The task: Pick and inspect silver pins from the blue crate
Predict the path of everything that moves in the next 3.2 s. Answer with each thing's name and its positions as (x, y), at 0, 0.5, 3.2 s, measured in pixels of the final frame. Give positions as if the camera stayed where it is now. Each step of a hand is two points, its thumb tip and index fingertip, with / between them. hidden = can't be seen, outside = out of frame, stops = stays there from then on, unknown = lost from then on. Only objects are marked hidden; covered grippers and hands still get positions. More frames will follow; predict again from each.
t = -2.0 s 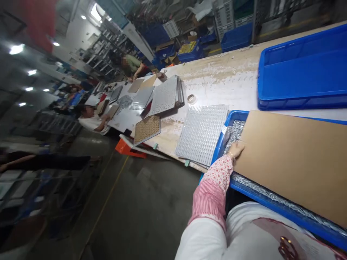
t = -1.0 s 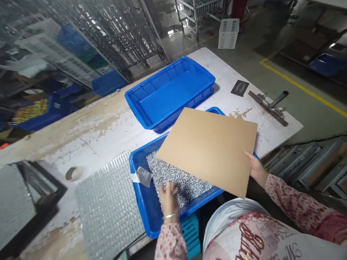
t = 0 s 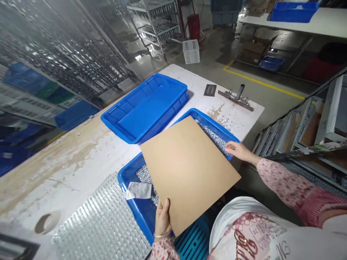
brown cardboard sheet: (187, 172) (188, 167) (184, 158)
left hand: (169, 198)/(166, 190) (169, 193)/(169, 190) (156, 185)/(152, 181)
right hand: (224, 152)/(226, 150) (204, 144)/(203, 141) (209, 135)/(206, 127)

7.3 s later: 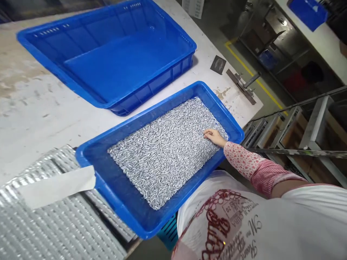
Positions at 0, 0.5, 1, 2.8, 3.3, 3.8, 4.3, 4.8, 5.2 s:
blue crate of silver pins: (165, 152) (165, 152) (165, 152) hidden hidden (174, 144) (173, 149) (171, 153) (173, 153)
right hand: (205, 135)/(204, 134) (208, 134)/(206, 133) (191, 169)/(193, 170) (227, 116)/(225, 115) (229, 113)/(228, 113) (229, 110)/(228, 111) (228, 112)/(227, 113) stops

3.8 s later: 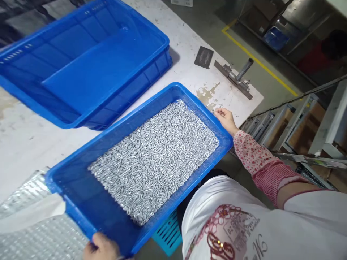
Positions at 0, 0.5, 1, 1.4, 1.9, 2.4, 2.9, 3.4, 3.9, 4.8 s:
blue crate of silver pins: (149, 160) (157, 162) (159, 164) (163, 164) (147, 167) stops
right hand: (214, 113)/(215, 114) (214, 116)/(214, 116) (214, 115)/(216, 117) (214, 115)/(217, 117) (138, 144)/(140, 147) (114, 158)/(115, 158) (111, 160)/(115, 162) (119, 154)/(122, 151) (116, 164)/(118, 164) (111, 205)/(115, 201)

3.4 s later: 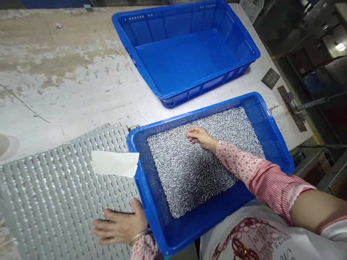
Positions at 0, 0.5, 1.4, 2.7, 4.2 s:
small silver pin: hidden hidden (193, 182) (211, 195) (212, 194)
left hand: (137, 199)/(105, 209) (137, 199)/(106, 208) (190, 191)/(188, 184) (211, 199)/(207, 194) (211, 195)/(208, 194)
right hand: (186, 135)/(187, 133) (174, 143)/(175, 143) (198, 184)/(196, 181) (216, 197)/(213, 195) (216, 198)/(213, 193)

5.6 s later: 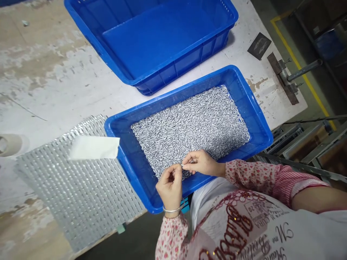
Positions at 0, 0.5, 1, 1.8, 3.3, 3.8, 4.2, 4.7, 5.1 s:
small silver pin: (181, 166) (182, 166) (188, 160) (194, 152) (180, 149) (181, 151) (187, 155) (201, 157) (207, 154)
left hand: (179, 168)/(179, 166) (181, 168)/(182, 168) (173, 167)/(175, 174) (181, 151)/(181, 150) (180, 152)/(180, 149) (182, 153)/(182, 153) (188, 158)/(188, 155) (200, 158)/(199, 157) (207, 157)/(205, 155)
right hand: (182, 169)/(183, 166) (183, 168)/(183, 167) (188, 165)/(187, 163) (194, 152)/(194, 155) (183, 148)/(184, 148) (184, 152)/(183, 151) (191, 155)/(191, 156) (204, 157)/(205, 160) (210, 156)/(211, 155)

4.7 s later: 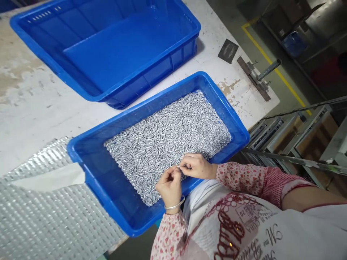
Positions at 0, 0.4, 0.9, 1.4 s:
small silver pin: (178, 168) (184, 164) (185, 163) (184, 165)
left hand: (178, 168)/(178, 167) (183, 167)/(184, 164) (185, 167)/(184, 164) (180, 166)/(183, 167)
right hand: (182, 167)/(183, 169) (187, 165)/(188, 164) stops

